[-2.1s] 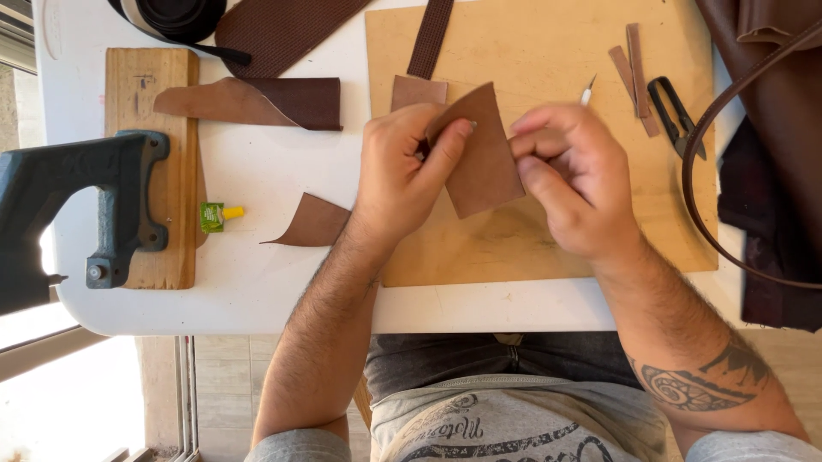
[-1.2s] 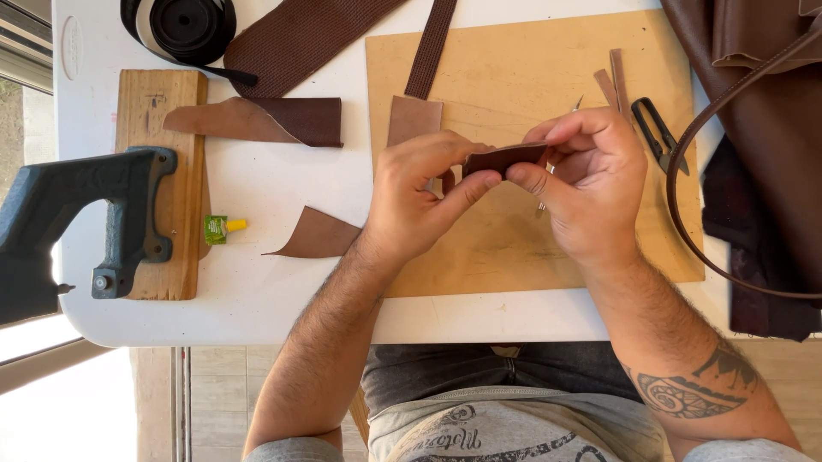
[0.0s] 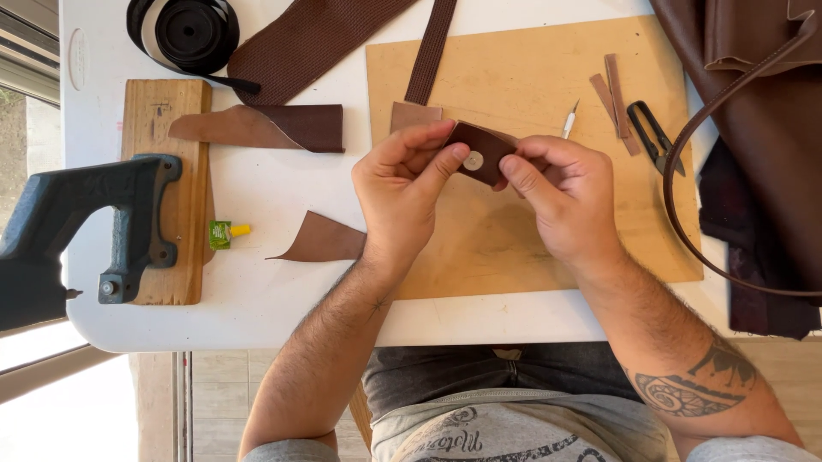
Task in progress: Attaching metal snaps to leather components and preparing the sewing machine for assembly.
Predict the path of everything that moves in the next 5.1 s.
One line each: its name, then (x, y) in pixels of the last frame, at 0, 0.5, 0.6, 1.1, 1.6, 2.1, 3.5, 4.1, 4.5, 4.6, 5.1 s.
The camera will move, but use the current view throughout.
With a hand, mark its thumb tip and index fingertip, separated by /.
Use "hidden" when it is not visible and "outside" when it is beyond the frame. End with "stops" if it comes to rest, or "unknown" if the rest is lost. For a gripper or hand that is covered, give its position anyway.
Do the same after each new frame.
small brown leather tab with metal snap: (482, 153) (485, 147) (485, 146) (486, 151) (488, 160) (512, 138) (616, 275) (666, 254) outside outside outside
brown leather rectangle with snap prongs: (415, 117) (415, 117) (415, 117) (415, 117) (415, 117) (415, 117) (498, 202) (519, 181) (557, 211) (587, 246) (643, 299)
left hand: (462, 147)/(448, 124) (468, 148)/(451, 125) (469, 149)/(450, 125) (472, 151)/(454, 134) (465, 145)/(453, 133) (384, 125)/(367, 100) (472, 216)/(503, 177) (497, 219)/(510, 173) (533, 239)/(510, 199) (556, 273)/(534, 229) (606, 307)/(596, 277)
right hand: (501, 154)/(504, 167) (487, 172)/(503, 153) (487, 168)/(503, 153) (504, 151)/(506, 159) (510, 146)/(513, 166) (532, 130)/(538, 156) (647, 273)/(643, 278) (704, 248)/(691, 265) outside outside outside

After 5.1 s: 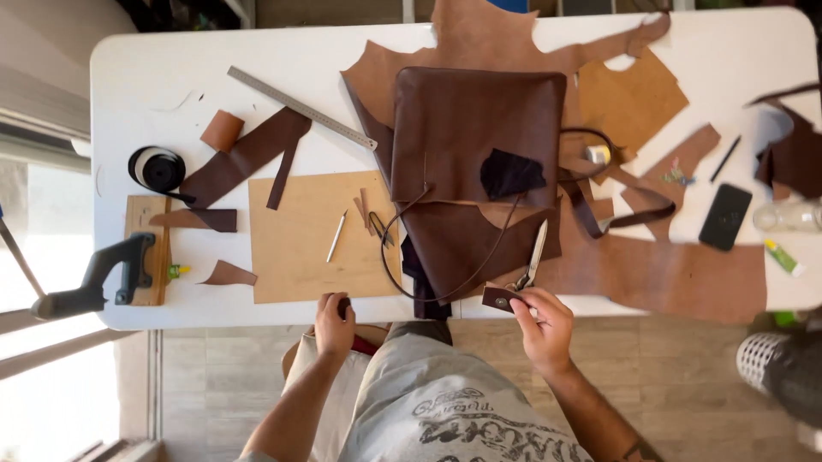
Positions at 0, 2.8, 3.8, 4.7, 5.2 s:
brown leather rectangle with snap prongs: (343, 307) outside outside outside outside
brown leather tote bag: (478, 139) hidden outside outside outside
left hand: (346, 310)/(346, 297) outside outside outside outside

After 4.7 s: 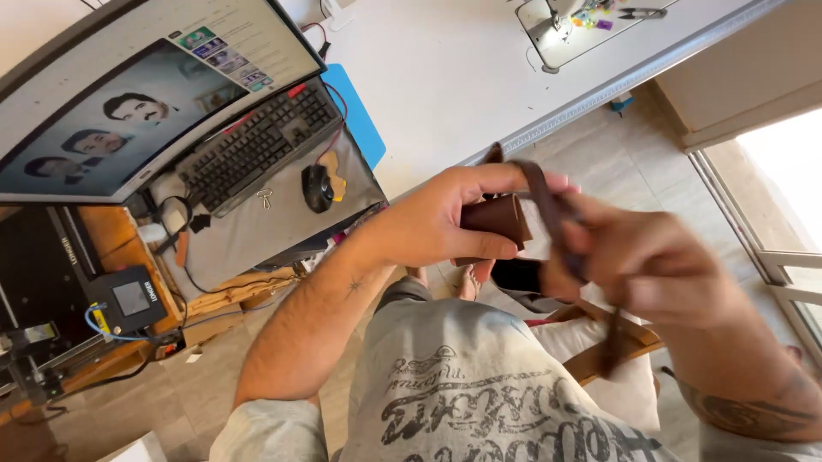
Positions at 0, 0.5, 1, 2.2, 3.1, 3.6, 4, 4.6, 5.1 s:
small brown leather tab with metal snap: hidden hidden hidden (426, 30) (515, 122) (519, 79) (504, 73) (503, 80) (503, 80)
brown leather rectangle with snap prongs: (495, 221) (429, 155) hidden hidden hidden (390, 223) (470, 127) (470, 83) (470, 52)
brown leather tote bag: (533, 263) (532, 202) (499, 174) (431, 117) (420, 110) (404, 121) stops
left hand: (517, 253)/(556, 188) (424, 170)/(467, 133) (396, 222)/(421, 219) (339, 102)/(336, 97) (395, 194)/(377, 174) (394, 212)/(373, 210) (479, 125)/(459, 106) (485, 57)/(483, 54) (460, 200)/(441, 188)
right hand: (627, 294)/(612, 313) (802, 178)/outside unknown

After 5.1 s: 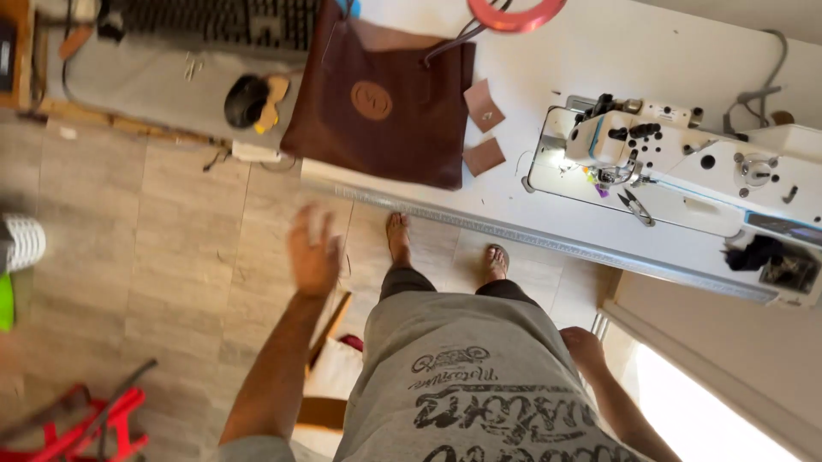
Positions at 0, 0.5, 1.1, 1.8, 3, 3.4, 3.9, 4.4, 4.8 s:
wooden chair with cream cushion: (327, 379) (353, 413) (369, 437) (439, 387) (457, 350) stops
bunch of colorful sewing clips: (597, 180) (597, 180) (597, 180) (597, 180) (597, 180) (600, 186) (603, 194) (606, 202) (591, 202)
left hand: (337, 237)/(326, 215) (361, 405)/(340, 430) (342, 410)/(335, 402) (443, 423)/(448, 396) (528, 300)/(532, 280) (602, 217)/(584, 206) (608, 204)/(589, 196) (613, 222)/(614, 186) (579, 230)/(583, 201)
right hand: (559, 333)/(557, 333) (642, 307)/(644, 304) (629, 425)/(628, 420) (690, 431)/(684, 424) (655, 264)/(660, 246) (647, 222)/(647, 214) (619, 166)/(621, 157) (607, 207)/(609, 185) (569, 234)/(589, 190)

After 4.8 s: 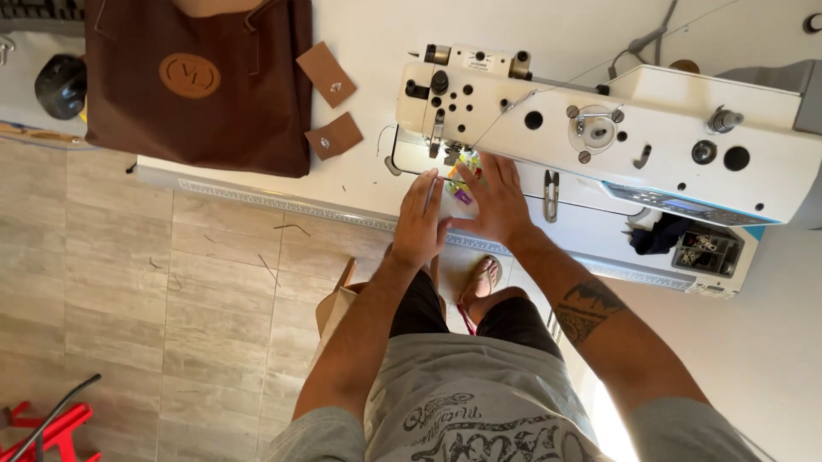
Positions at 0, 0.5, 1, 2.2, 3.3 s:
bunch of colorful sewing clips: (462, 180) (454, 177) hidden (488, 359) (421, 356)
left hand: (453, 214)/(444, 178) (430, 207)/(436, 193) (442, 224)/(444, 205) (474, 303)/(499, 315) (423, 322)/(446, 337)
right hand: (448, 219)/(458, 165) (442, 193)/(446, 183) (458, 162)/(467, 167) (479, 397)/(466, 388) (452, 161)/(470, 151)

